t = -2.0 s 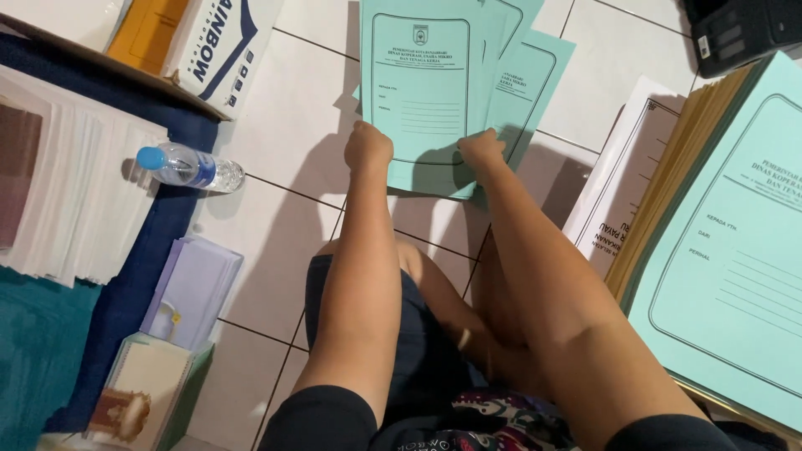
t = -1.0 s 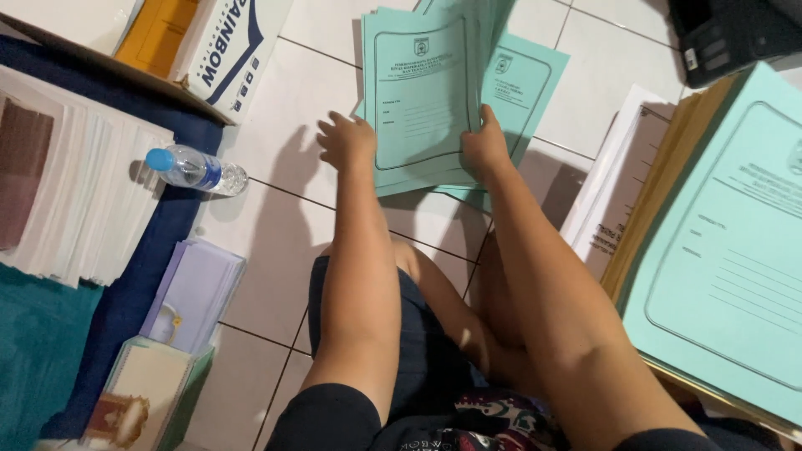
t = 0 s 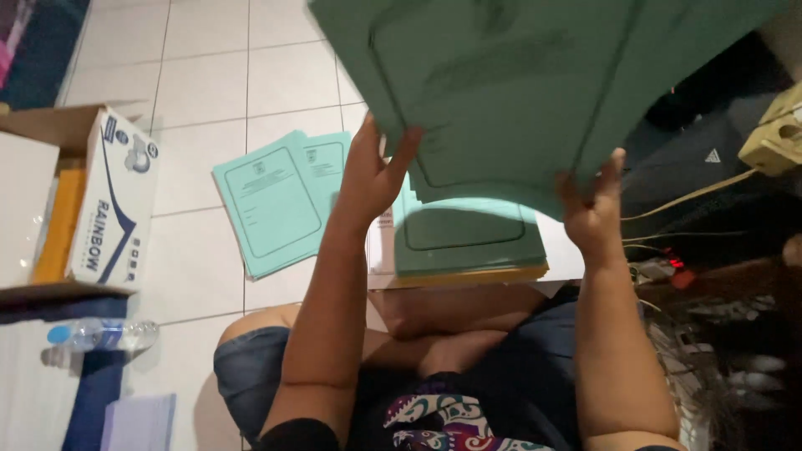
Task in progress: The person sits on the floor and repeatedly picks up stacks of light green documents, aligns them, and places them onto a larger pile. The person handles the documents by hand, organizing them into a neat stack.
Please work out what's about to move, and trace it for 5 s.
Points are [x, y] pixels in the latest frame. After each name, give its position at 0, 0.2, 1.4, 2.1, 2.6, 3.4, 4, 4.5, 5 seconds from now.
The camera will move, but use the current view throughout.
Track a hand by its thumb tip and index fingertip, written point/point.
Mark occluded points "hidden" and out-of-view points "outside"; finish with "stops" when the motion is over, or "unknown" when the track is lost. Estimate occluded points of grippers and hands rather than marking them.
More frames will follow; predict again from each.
stack of light green documents: [514, 81] [511, 106] [498, 108] [506, 114] [500, 147] [473, 178] stops
left hand: [415, 138]/[403, 94] [439, 139]/[399, 85] [424, 138]/[406, 99] [419, 171]/[416, 147] [425, 174]/[400, 149] [394, 176]/[383, 166] [380, 185]/[376, 170] [251, 247]/[244, 245] [254, 254]/[244, 258]
right hand: [559, 188]/[589, 158] [564, 184]/[603, 139] [570, 154]/[565, 105] [554, 175]/[560, 143] [543, 174]/[545, 147] [545, 161]/[536, 156] [566, 173]/[547, 168] [321, 255]/[321, 229] [331, 223]/[348, 204]

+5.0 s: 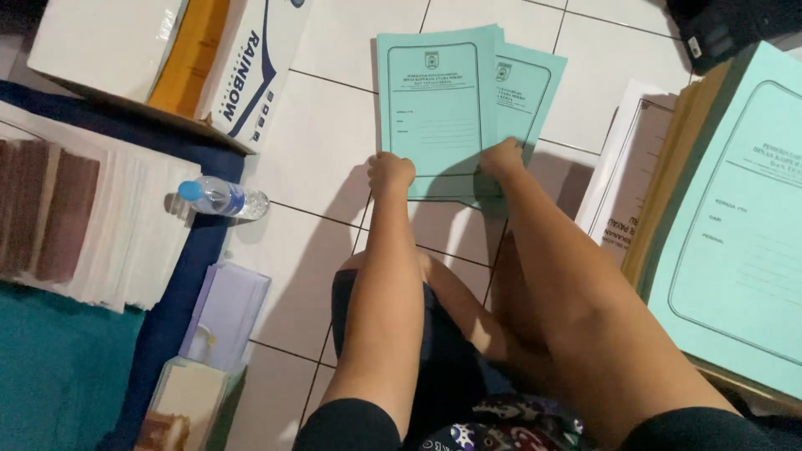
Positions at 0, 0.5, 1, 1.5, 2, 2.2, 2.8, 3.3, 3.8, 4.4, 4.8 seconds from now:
stack of light green documents: [435, 113] [425, 116] [424, 115] [410, 100] outside outside outside outside outside outside outside
left hand: [400, 166]/[382, 161] [374, 163]/[364, 160] [377, 173]/[367, 168] [384, 130]/[357, 139] [720, 199]/[717, 141] outside outside unknown
right hand: [484, 157]/[511, 142] [467, 162]/[480, 158] [464, 153]/[477, 156] [444, 131]/[450, 100] outside outside outside unknown

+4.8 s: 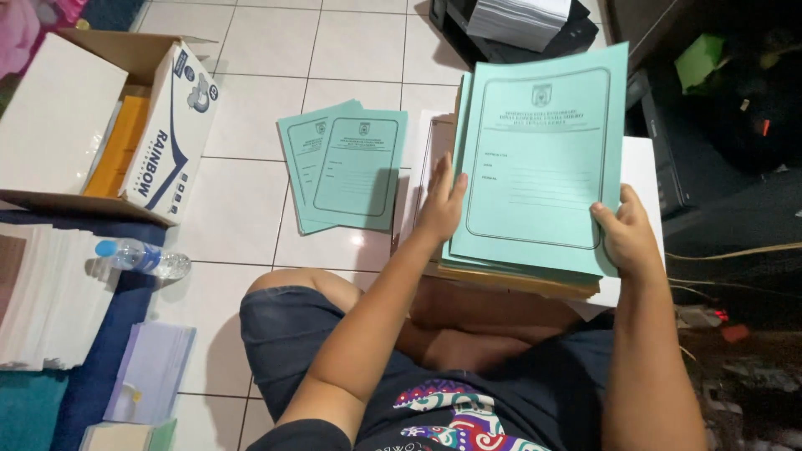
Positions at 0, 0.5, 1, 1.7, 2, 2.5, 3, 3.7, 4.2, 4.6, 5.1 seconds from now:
stack of light green documents: [539, 163] [529, 172] [525, 176] [524, 178] [527, 181] [552, 185] stops
stack of light green documents: [358, 168] [358, 168] [358, 168] [358, 168] [358, 168] [358, 168] [358, 168] [358, 161] [337, 175] [337, 174] [333, 169]
left hand: [463, 175]/[447, 154] [462, 182]/[448, 160] [461, 183]/[448, 161] [462, 168]/[448, 161] [460, 170]/[448, 164] [404, 170]/[404, 154] [296, 188]/[296, 185] [309, 190]/[291, 190] [312, 189]/[294, 189] stops
right hand: [594, 202]/[595, 186] [580, 204]/[580, 186] [580, 207]/[583, 193] [604, 203]/[593, 195] [603, 203]/[590, 186] [671, 210]/[674, 189] [362, 191]/[363, 162] [398, 174]/[403, 169] [371, 173]/[387, 174] [374, 178]/[387, 167] [373, 176]/[374, 155]

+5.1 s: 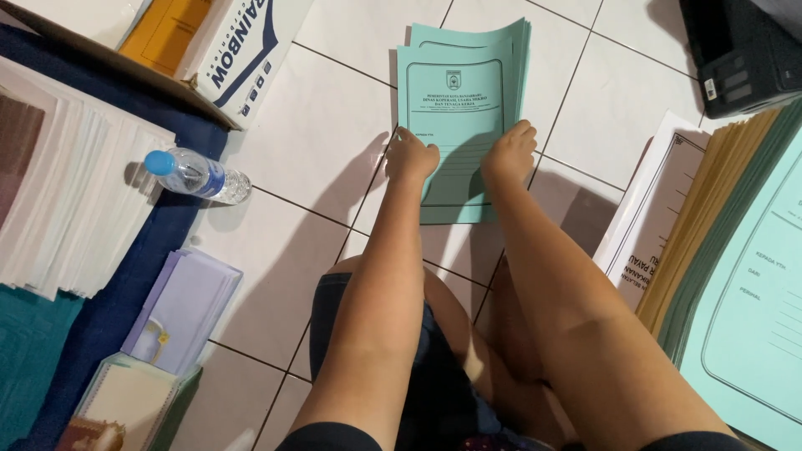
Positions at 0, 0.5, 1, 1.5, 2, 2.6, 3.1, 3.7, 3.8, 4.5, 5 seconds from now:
stack of light green documents: [456, 132] [454, 123] [754, 155] outside outside outside [786, 278] [771, 268] [788, 280] [769, 291] [769, 291]
left hand: [428, 148]/[398, 134] [424, 146]/[393, 129] [669, 204]/[588, 125] outside outside [753, 295]/[764, 225] [771, 305]/[731, 232] [764, 306]/[720, 234] [767, 309]/[719, 237] [407, 172]/[393, 158] [403, 180]/[393, 173]
right hand: [503, 160]/[519, 133] [487, 150]/[504, 122] outside outside outside outside outside outside outside [523, 203]/[538, 173] [490, 202]/[493, 187]

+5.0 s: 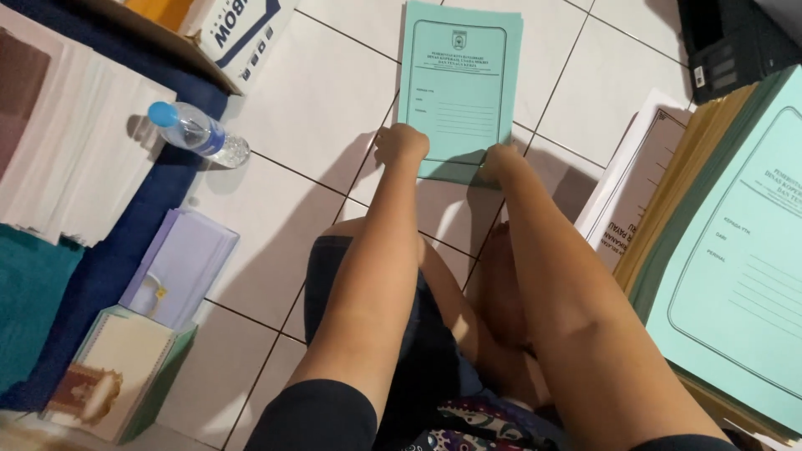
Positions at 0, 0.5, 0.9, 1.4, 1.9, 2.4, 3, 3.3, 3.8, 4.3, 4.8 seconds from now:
stack of light green documents: [457, 94] [459, 91] [462, 95] [461, 93] [465, 94] [465, 94] [476, 72] [591, 61] outside outside outside
left hand: [410, 144]/[400, 138] [413, 125]/[398, 114] [415, 124]/[402, 115] [413, 127]/[410, 126] [420, 118]/[415, 115] [422, 126]/[402, 107] [436, 100]/[427, 81] [481, 143]/[485, 78] outside outside unknown
right hand: [491, 172]/[493, 159] [483, 180]/[489, 165] [485, 181]/[486, 169] [478, 176]/[485, 168] [481, 172]/[492, 171] [486, 173]/[495, 169] [497, 140]/[514, 126] [768, 192]/[777, 150] outside outside unknown

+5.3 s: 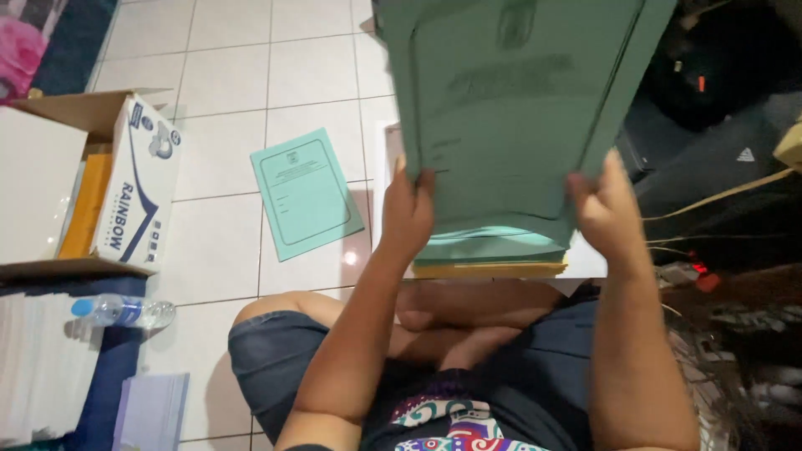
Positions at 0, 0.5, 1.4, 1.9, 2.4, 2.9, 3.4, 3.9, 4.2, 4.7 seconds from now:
stack of light green documents: [508, 106] [493, 164] [493, 167] [499, 167] [499, 167] [499, 167] [499, 167] [499, 167] [499, 167] hidden
stack of light green documents: [306, 193] [306, 193] [306, 193] [306, 193] [305, 189] [297, 192] [265, 116] [496, 114] [506, 119] [477, 168]
left hand: [424, 177]/[428, 164] [429, 179]/[401, 160] [416, 180]/[399, 167] [282, 227]/[278, 221] [279, 237]/[271, 237] [258, 230]/[247, 219] [214, 211]/[199, 192] [408, 184]/[409, 155] [425, 175]/[418, 160] [427, 199]/[398, 179]
right hand: [574, 175]/[586, 146] [543, 181]/[540, 168] [555, 170]/[547, 195] [316, 230]/[326, 195] [350, 231]/[355, 216] [360, 233]/[357, 223] [337, 126]/[344, 93] [537, 190]/[541, 167] [569, 179]/[570, 157] [534, 199]/[537, 183]

